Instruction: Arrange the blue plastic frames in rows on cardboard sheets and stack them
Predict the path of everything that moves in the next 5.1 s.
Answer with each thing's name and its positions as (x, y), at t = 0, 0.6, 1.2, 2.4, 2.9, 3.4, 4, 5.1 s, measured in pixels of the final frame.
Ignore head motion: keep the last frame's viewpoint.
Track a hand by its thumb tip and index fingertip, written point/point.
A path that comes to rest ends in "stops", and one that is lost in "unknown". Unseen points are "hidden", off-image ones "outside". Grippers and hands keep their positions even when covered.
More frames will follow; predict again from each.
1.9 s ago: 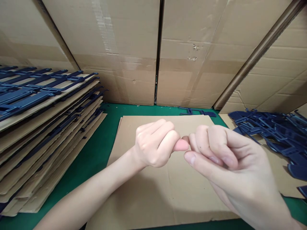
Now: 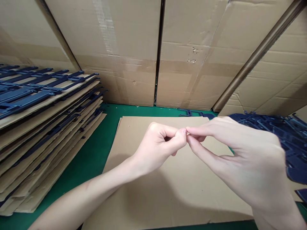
blue plastic frame: (196, 114) (196, 114) (196, 114) (196, 114) (196, 114) (196, 114) (164, 112) (84, 149)
left hand: (188, 132)/(171, 157) (188, 128)/(172, 156) (197, 138)/(204, 137) (112, 127)/(110, 135) (123, 116)/(123, 123) (115, 117)/(115, 120) (119, 122)/(120, 122) (121, 124)/(122, 124)
right hand: (194, 142)/(188, 143) (200, 134)/(203, 137) (207, 139)/(230, 130) (218, 133)/(220, 131) (223, 141)/(227, 151) (215, 123)/(219, 126) (188, 116)/(190, 118) (145, 134)/(148, 137)

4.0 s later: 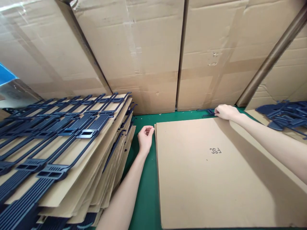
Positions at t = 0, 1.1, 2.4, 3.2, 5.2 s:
blue plastic frame: (212, 113) (184, 150) (179, 151) (172, 145) (166, 145)
left hand: (153, 129)/(153, 129) (155, 131)/(155, 131) (161, 139)/(159, 127) (164, 136)/(163, 128) (159, 138)/(147, 124)
right hand: (216, 114)/(218, 116) (183, 137)/(185, 140) (184, 147)/(179, 147) (183, 146)/(175, 141) unknown

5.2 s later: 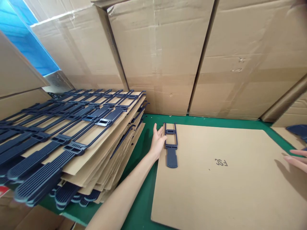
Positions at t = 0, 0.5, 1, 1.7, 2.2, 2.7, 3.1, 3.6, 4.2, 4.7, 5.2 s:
blue plastic frame: (171, 146) (172, 140) (172, 140) (172, 140) (172, 140) (173, 135) (173, 138) (171, 139) (170, 140) (170, 136) (171, 136)
blue plastic frame: hidden hidden outside outside (229, 123) (173, 172) (177, 187) (173, 190) (168, 185) (169, 179) (168, 183)
left hand: (165, 138)/(156, 123) (164, 134)/(161, 121) (155, 127)/(158, 133) (159, 135)/(160, 136) (160, 136)/(158, 136) (169, 139)/(170, 132) (169, 139)/(171, 133) (169, 137)/(167, 131) (168, 138)/(171, 134) (168, 139)/(173, 137) (167, 140)/(173, 139)

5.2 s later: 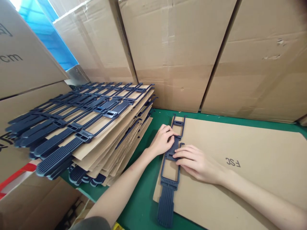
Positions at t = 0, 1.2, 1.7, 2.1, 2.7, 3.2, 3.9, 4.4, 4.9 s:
blue plastic frame: (177, 132) (178, 123) stops
bunch of blue plastic frames: hidden hidden hidden hidden outside outside outside outside (252, 103)
blue plastic frame: hidden hidden hidden hidden hidden hidden hidden outside (252, 118)
left hand: (173, 136)/(179, 136) (186, 149)/(182, 133) (185, 149)/(183, 134) (185, 146)/(184, 132) (185, 141)/(184, 128) unknown

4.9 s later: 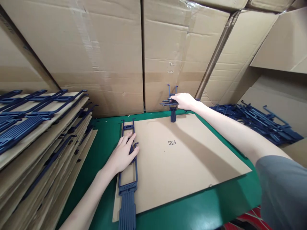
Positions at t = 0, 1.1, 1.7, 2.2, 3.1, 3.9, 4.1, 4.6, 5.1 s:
bunch of blue plastic frames: (171, 103) (182, 127) (185, 121) (188, 113) (190, 118) (199, 125) (198, 125) (190, 118) (171, 127)
blue plastic frame: (173, 112) (170, 126) (178, 128) (182, 119) (169, 124) stops
right hand: (179, 104)/(172, 101) (189, 128)/(173, 129) (184, 123)/(182, 117) (189, 117)/(186, 114) (188, 116)/(182, 113) (205, 132)/(197, 119) (203, 133)/(199, 126) (197, 125)/(194, 120) (180, 126)/(165, 122)

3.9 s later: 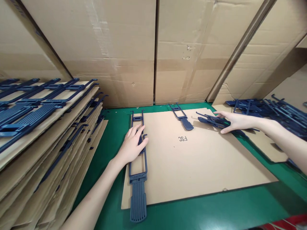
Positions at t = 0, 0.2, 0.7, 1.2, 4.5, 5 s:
bunch of blue plastic frames: (213, 121) (212, 121) (204, 113) (181, 121) (195, 96) (195, 96)
right hand: (220, 129)/(213, 114) (219, 129)/(214, 121) (213, 121)/(209, 114) (192, 120)/(175, 115) (273, 116)/(300, 104) (288, 105)/(298, 104)

